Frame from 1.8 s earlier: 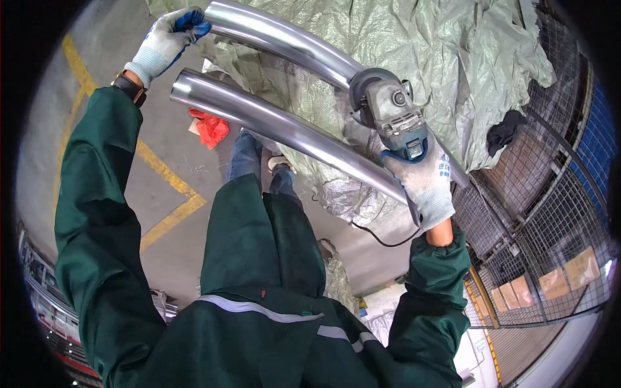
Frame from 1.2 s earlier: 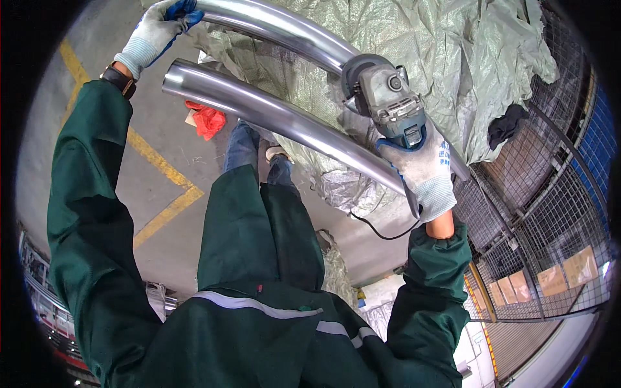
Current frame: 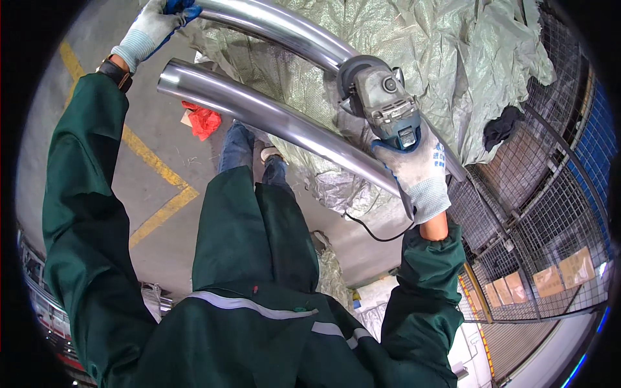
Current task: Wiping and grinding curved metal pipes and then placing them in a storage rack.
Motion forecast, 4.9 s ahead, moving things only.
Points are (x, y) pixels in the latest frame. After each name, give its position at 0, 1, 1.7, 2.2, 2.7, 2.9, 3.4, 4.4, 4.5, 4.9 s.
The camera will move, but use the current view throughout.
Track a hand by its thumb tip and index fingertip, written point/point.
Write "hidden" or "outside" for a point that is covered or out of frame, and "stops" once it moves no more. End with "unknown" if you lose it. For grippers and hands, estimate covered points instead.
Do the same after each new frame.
angle grinder: (390, 111) (397, 108) (390, 113) (417, 151) (440, 244) (438, 255) (415, 271) (414, 261) (416, 260) (420, 260)
curved steel pipe: (333, 56) (335, 60) (331, 60) (348, 70) (374, 66) stops
curved steel pipe: (286, 122) (286, 122) (286, 122) (286, 122) (286, 122) (286, 122) (286, 122) (327, 114) (326, 110) (342, 102)
left hand: (180, 17)/(185, 3) (182, 23)/(191, 3) (181, 20)/(189, 0) (184, 17)/(188, 1) (363, 208)/(367, 186) (390, 273)/(395, 250) (377, 278)/(388, 263) (345, 158)/(374, 145) (342, 152)/(370, 138) (355, 139)/(382, 125)
right hand: (380, 142)/(397, 125) (385, 143)/(398, 128) (379, 144)/(393, 123) (399, 176)/(412, 156) (433, 229)/(431, 218) (439, 247)/(434, 232) (416, 272)/(414, 256) (404, 254)/(407, 251) (405, 252)/(408, 249) (410, 252)/(412, 250)

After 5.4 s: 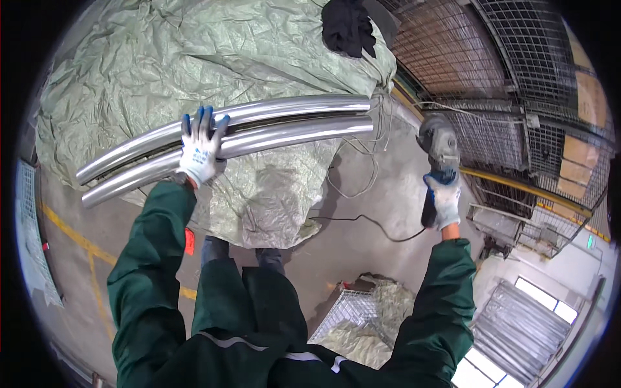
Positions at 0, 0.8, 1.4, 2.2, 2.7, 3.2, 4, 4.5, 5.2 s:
angle grinder: (441, 163) (309, 49) (312, 55) (312, 55) (312, 55) (312, 55) (312, 55) hidden hidden
curved steel pipe: (215, 118) (218, 139) (218, 142) (218, 167) (205, 180) (267, 200) (457, 227) (480, 233) (486, 273)
curved steel pipe: (223, 147) (225, 168) (223, 170) (221, 191) (207, 200) (223, 215) (439, 228) (470, 224) (485, 263)
left hand: (219, 153)/(226, 115) (227, 172)/(220, 131) (225, 173)/(218, 136) (187, 216)/(201, 202) (164, 218)/(181, 198) (252, 266)/(213, 235) (500, 230)/(501, 199) (504, 213)/(504, 223) (503, 275)/(502, 269)
right hand: (429, 177)/(443, 167) (323, 66)/(322, 43) (364, 86)/(370, 75) (386, 201)/(377, 202) (374, 258)/(365, 257) (380, 299)/(371, 295) (453, 304)/(445, 302) (456, 310)/(451, 307) (463, 317)/(460, 315)

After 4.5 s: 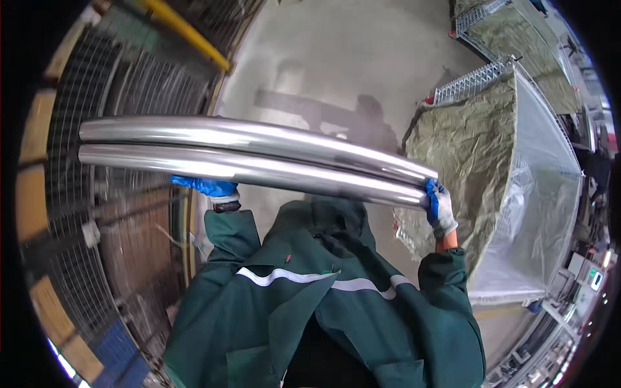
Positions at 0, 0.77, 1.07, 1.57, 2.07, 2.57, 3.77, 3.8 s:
curved steel pipe: (257, 137) outside outside outside (546, 34) (564, 65) (553, 63) (552, 63)
curved steel pipe: (252, 170) outside outside outside (539, 27) (559, 60) (549, 59) (548, 58)
left hand: (184, 188)/(196, 151) outside outside unknown
right hand: (428, 181)/(421, 182) (478, 56)/(472, 59) (496, 41)/(492, 42) (522, 58)/(521, 57) (555, 88)/(552, 87) (579, 102)/(575, 102) (568, 90)/(564, 91) (567, 88)/(563, 89)

